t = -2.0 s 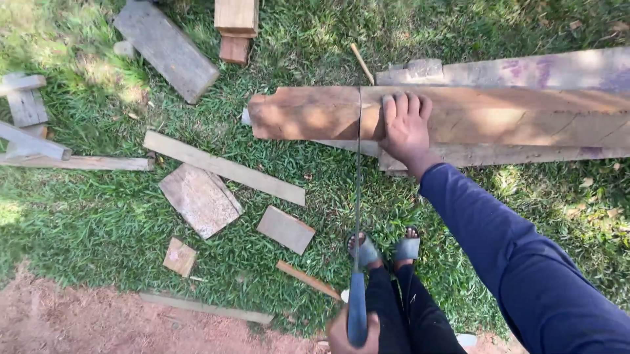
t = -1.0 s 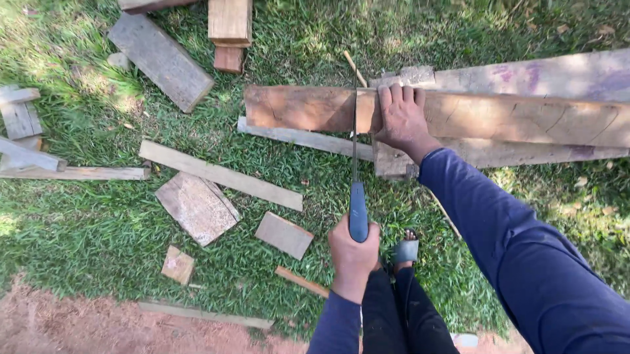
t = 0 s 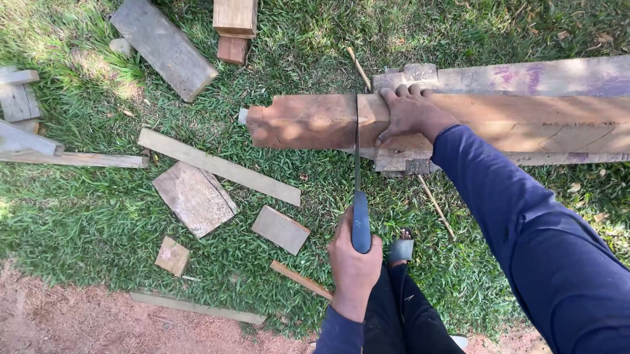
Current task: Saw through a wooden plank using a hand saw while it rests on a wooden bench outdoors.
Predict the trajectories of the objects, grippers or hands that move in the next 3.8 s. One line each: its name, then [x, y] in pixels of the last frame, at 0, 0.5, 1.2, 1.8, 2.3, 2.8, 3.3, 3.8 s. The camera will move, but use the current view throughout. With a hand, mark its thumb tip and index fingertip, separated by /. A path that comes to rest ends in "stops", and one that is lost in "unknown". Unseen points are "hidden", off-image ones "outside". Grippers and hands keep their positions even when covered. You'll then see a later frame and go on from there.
hand saw with blue handle: [358, 165] [356, 228] [356, 167] [361, 169] [358, 132] [362, 127] [360, 246] [356, 145]
left hand: [370, 234]/[354, 203] [369, 310]/[346, 276] [367, 239]/[349, 214] [369, 241]/[352, 212] [374, 203]/[355, 181] [377, 190]/[356, 164] [366, 316]/[350, 284] [366, 210]/[349, 183]
right hand: [380, 148]/[384, 91] [376, 144]/[381, 88] [376, 139]/[385, 86] [385, 135]/[387, 91] [381, 133]/[382, 86] [379, 143]/[382, 87] [375, 140]/[379, 87] [376, 135]/[380, 89]

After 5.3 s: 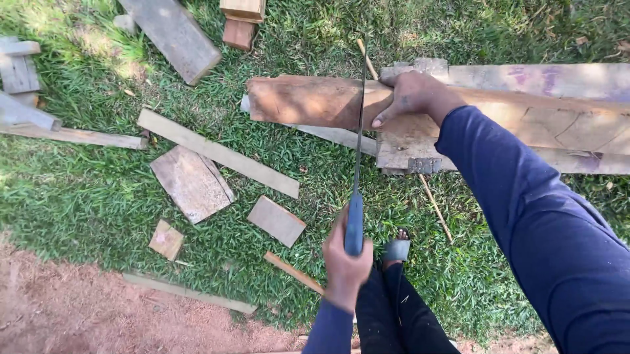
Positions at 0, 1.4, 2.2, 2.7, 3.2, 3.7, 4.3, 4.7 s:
hand saw with blue handle: [357, 165] [366, 103] [352, 208] [355, 124] [359, 214] [354, 124] [356, 135] [356, 130]
reddish-brown plank with notched end: [474, 112] [481, 114] [484, 106] [482, 105] [477, 97] stops
left hand: [364, 236]/[348, 207] [371, 168]/[357, 144] [366, 297]/[337, 260] [363, 192]/[348, 166] [370, 294]/[353, 256] [368, 190]/[349, 162] [370, 201]/[355, 176] [366, 199]/[350, 171]
right hand: [379, 130]/[384, 80] [382, 130]/[388, 72] [380, 119]/[383, 66] stops

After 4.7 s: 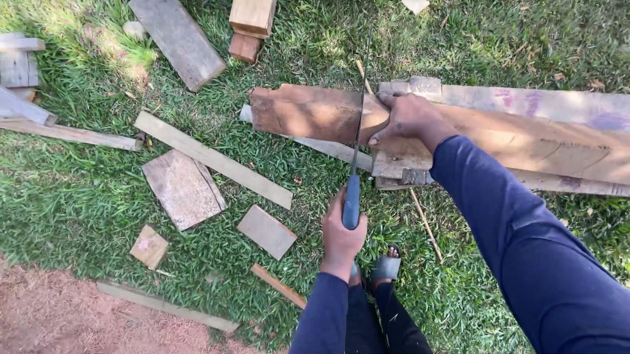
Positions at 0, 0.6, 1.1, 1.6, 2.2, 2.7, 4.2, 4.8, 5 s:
hand saw with blue handle: [356, 149] [358, 134] [361, 136] [358, 150] [358, 161] [352, 203] [356, 141] [364, 113] [360, 131]
left hand: [361, 216]/[348, 188] [361, 196]/[349, 173] [368, 203]/[354, 177] [363, 216]/[350, 187] [368, 227]/[351, 197] [361, 285]/[341, 248] [359, 208]/[345, 181] [369, 168]/[358, 148] [362, 197]/[349, 172]

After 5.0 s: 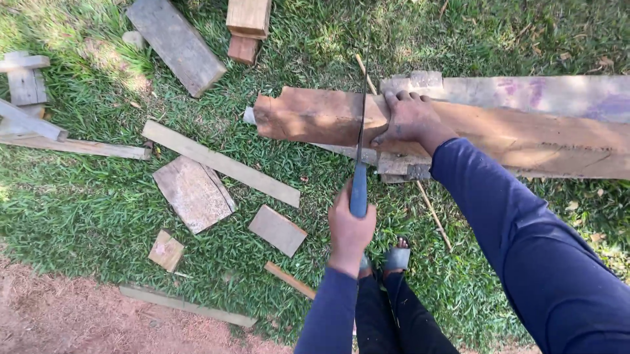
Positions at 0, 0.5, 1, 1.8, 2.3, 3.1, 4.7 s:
hand saw with blue handle: [361, 138] [362, 121] [355, 219] [359, 203] [347, 219] [357, 223] hidden
reddish-brown plank with notched end: [471, 130] [472, 129] [472, 127] [475, 154] [474, 168] [477, 160] [472, 134]
left hand: [368, 203]/[353, 178] [369, 181]/[356, 158] [357, 297]/[340, 263] [366, 294]/[341, 254] [360, 298]/[334, 263] [361, 300]/[340, 265] unknown
right hand: [375, 148]/[388, 90] [378, 147]/[389, 91] [379, 145]/[391, 91] [379, 169]/[394, 118] [389, 179]/[395, 152] [389, 172]/[398, 129] [398, 144]/[392, 101]

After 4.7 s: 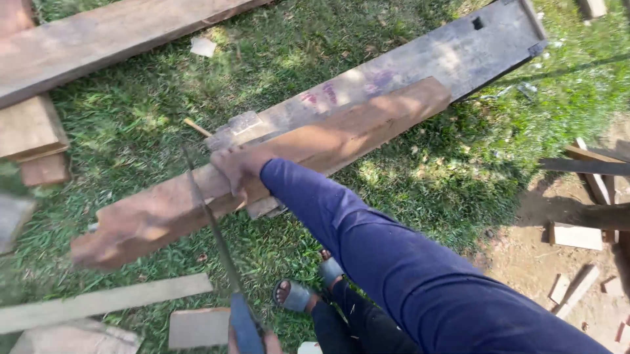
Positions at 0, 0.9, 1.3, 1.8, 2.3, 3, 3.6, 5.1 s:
hand saw with blue handle: hidden [267, 296] [211, 209] [244, 280] [223, 235] [240, 266] stops
reddish-brown plank with notched end: [300, 152] [305, 147] [305, 153] [304, 152] [306, 151] [306, 155] [299, 160] [309, 164]
right hand: [249, 192]/[223, 160] [245, 203]/[222, 152] [243, 203]/[218, 150] [244, 203]/[220, 151] [245, 201]/[222, 152] [250, 207]/[226, 159] [247, 199]/[225, 161] [239, 194]/[243, 157]

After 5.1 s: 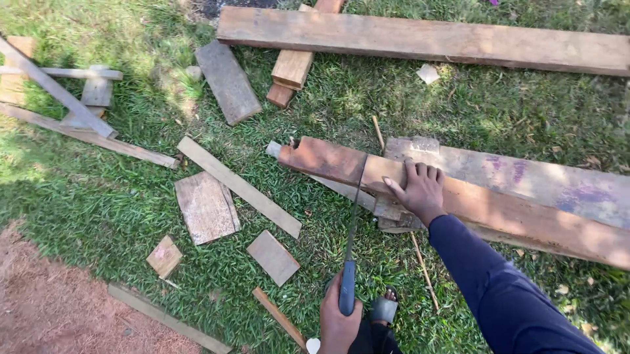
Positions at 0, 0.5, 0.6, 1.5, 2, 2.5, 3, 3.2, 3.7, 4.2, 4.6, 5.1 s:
hand saw with blue handle: [352, 232] [350, 232] [351, 238] [362, 221] [363, 220] [364, 211] [366, 214] [363, 247] [365, 195] [365, 216] [365, 203] [363, 203]
reddish-brown plank with notched end: [461, 201] [463, 197] [462, 193] [472, 185] [472, 182] [471, 177] [470, 174] [471, 177] stops
left hand: [358, 299]/[343, 268] [354, 297]/[339, 269] [356, 304]/[340, 273] [368, 291]/[352, 258] [368, 289]/[353, 257] [371, 283]/[355, 248] [373, 282]/[356, 250] [369, 321]/[352, 284] [368, 250]/[355, 223] [364, 279]/[354, 247] [360, 262]/[352, 233] [360, 264]/[352, 238]
right hand: [387, 182]/[409, 158] [437, 208]/[447, 166] [437, 208]/[445, 165] [405, 194]/[410, 149] [397, 189]/[404, 157] [383, 188]/[394, 140] [384, 188]/[390, 142] [383, 187]/[389, 141] [381, 187]/[391, 143] [385, 188]/[389, 144] [389, 198]/[398, 153] [406, 190]/[403, 159]

